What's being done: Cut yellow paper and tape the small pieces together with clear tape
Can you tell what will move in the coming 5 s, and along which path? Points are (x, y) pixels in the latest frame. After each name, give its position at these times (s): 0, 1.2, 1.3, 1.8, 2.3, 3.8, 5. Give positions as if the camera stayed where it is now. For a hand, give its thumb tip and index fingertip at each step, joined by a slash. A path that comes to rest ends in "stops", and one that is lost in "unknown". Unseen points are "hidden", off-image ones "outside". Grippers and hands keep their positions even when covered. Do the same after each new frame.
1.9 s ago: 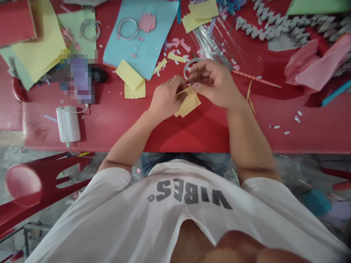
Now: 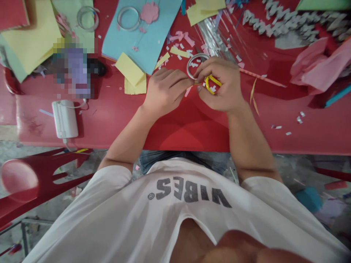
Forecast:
overlapping yellow paper squares: (191, 83) (191, 89) (189, 92) (186, 98) stops
left hand: (188, 88)/(195, 86) (194, 98)/(191, 95) (196, 102)/(193, 94) (188, 80)/(192, 73) (189, 81)/(189, 82) (184, 86)/(188, 74) (187, 103)/(195, 83)
right hand: (195, 93)/(198, 86) (217, 61)/(208, 61) (213, 64)/(205, 68) (201, 78)/(199, 84) (194, 79)/(193, 83) (197, 75)/(194, 75) (212, 60)/(211, 64)

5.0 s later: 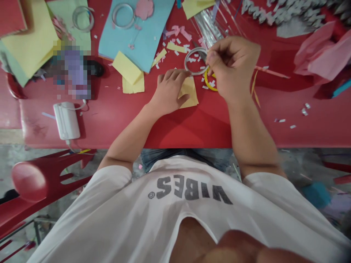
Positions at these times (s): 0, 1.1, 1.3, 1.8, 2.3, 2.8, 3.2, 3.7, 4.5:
overlapping yellow paper squares: (186, 93) (181, 91) (182, 87) (184, 94) (171, 56) (179, 62) (188, 83) (181, 85) (184, 85)
left hand: (186, 100)/(193, 79) (178, 84)/(182, 62) (178, 83)/(180, 66) (185, 93)/(179, 88) (165, 54)/(170, 62) (177, 64)/(171, 54) (185, 81)/(184, 69) (185, 79)/(177, 84) (186, 81)/(182, 85)
right hand: (208, 52)/(207, 57) (193, 68)/(193, 81) (200, 59)/(194, 80) (199, 65)/(188, 56) unknown

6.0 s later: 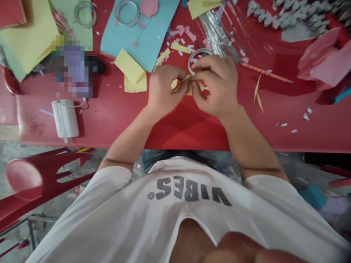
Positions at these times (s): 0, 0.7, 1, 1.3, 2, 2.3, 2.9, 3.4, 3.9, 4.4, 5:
overlapping yellow paper squares: (189, 85) (191, 84) (190, 88) (190, 97) (186, 101) (189, 101) stops
roll of tape: (200, 61) (200, 61) (200, 61) (200, 61) (202, 56) (206, 55) (208, 54) (210, 55) (212, 53) (217, 60) (217, 60)
left hand: (190, 80)/(185, 85) (195, 76)/(189, 78) (191, 78)/(186, 83) (190, 79)/(183, 85) (185, 83)/(185, 86) (185, 83)/(197, 57) (193, 77)/(190, 54) (195, 79)/(195, 73) (168, 51)/(169, 58) (183, 84)/(192, 64) (190, 89)/(202, 69)
right hand: (192, 85)/(191, 83) (193, 79)/(202, 61) (194, 81)/(197, 64) (217, 59)/(212, 53) (198, 71)/(201, 70) (199, 75)/(202, 76) (197, 76)/(199, 76) (197, 76)/(193, 76) (200, 72)/(200, 74) (209, 65)/(208, 62) (200, 73)/(204, 67)

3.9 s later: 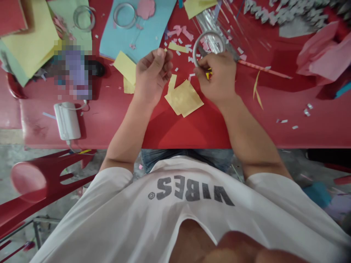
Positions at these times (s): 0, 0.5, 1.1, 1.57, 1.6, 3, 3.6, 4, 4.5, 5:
roll of tape: (209, 52) (215, 59) stops
left hand: (165, 51)/(166, 59) (181, 83)/(189, 63) (188, 88)/(199, 68) (188, 90)/(202, 70) (188, 90)/(201, 70) (176, 77)/(186, 56) (174, 75)/(187, 58) (176, 76)/(192, 60) (181, 83)/(202, 63) (180, 79)/(195, 60)
right hand: (198, 71)/(198, 73) (206, 64)/(205, 60) (198, 72)/(201, 66) (198, 73)/(201, 70) (198, 73)/(201, 71) (213, 62)/(217, 61) (203, 71)/(211, 70) (203, 66)/(206, 60) (194, 72)/(195, 73) (204, 62)/(203, 66)

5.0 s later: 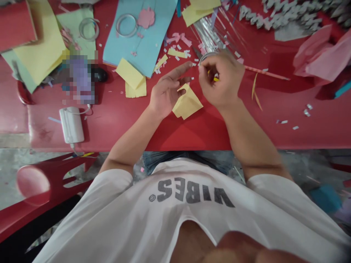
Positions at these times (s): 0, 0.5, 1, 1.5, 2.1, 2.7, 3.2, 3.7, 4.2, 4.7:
left hand: (179, 83)/(192, 65) (184, 91)/(199, 69) (183, 89)/(196, 67) (189, 97)/(201, 74) (182, 88)/(195, 69) (175, 94)/(183, 81) (179, 93)/(195, 69) (178, 89)/(191, 78) (181, 91)/(189, 83) (184, 90)/(186, 73)
right hand: (201, 67)/(201, 71) (196, 77)/(199, 78) (195, 78)/(197, 74) (189, 80)/(195, 82) (196, 68)/(199, 75) (187, 76)/(196, 79) (198, 74)/(195, 76) (195, 81)/(194, 82) (189, 83)/(193, 85) (200, 66)/(201, 71)

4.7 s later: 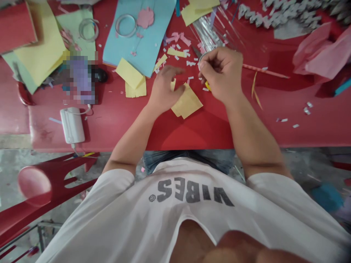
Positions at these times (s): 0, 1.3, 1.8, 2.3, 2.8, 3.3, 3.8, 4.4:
overlapping yellow paper squares: (187, 102) (190, 85) (191, 84) (190, 87) (190, 83) (191, 86) (189, 89) (187, 86)
left hand: (184, 90)/(185, 73) (186, 79)/(182, 79) (187, 77)/(185, 71) (185, 73)/(182, 77) (187, 80)/(181, 77) (183, 83)/(178, 81) (186, 81)/(184, 81) (189, 83)/(182, 77)
right hand: (199, 65)/(200, 70) (207, 76)/(192, 81) (194, 93)/(190, 85) (195, 95)/(191, 86) (194, 98)/(190, 85) (196, 95)/(189, 80) (185, 96)/(188, 83) (185, 92)/(186, 83)

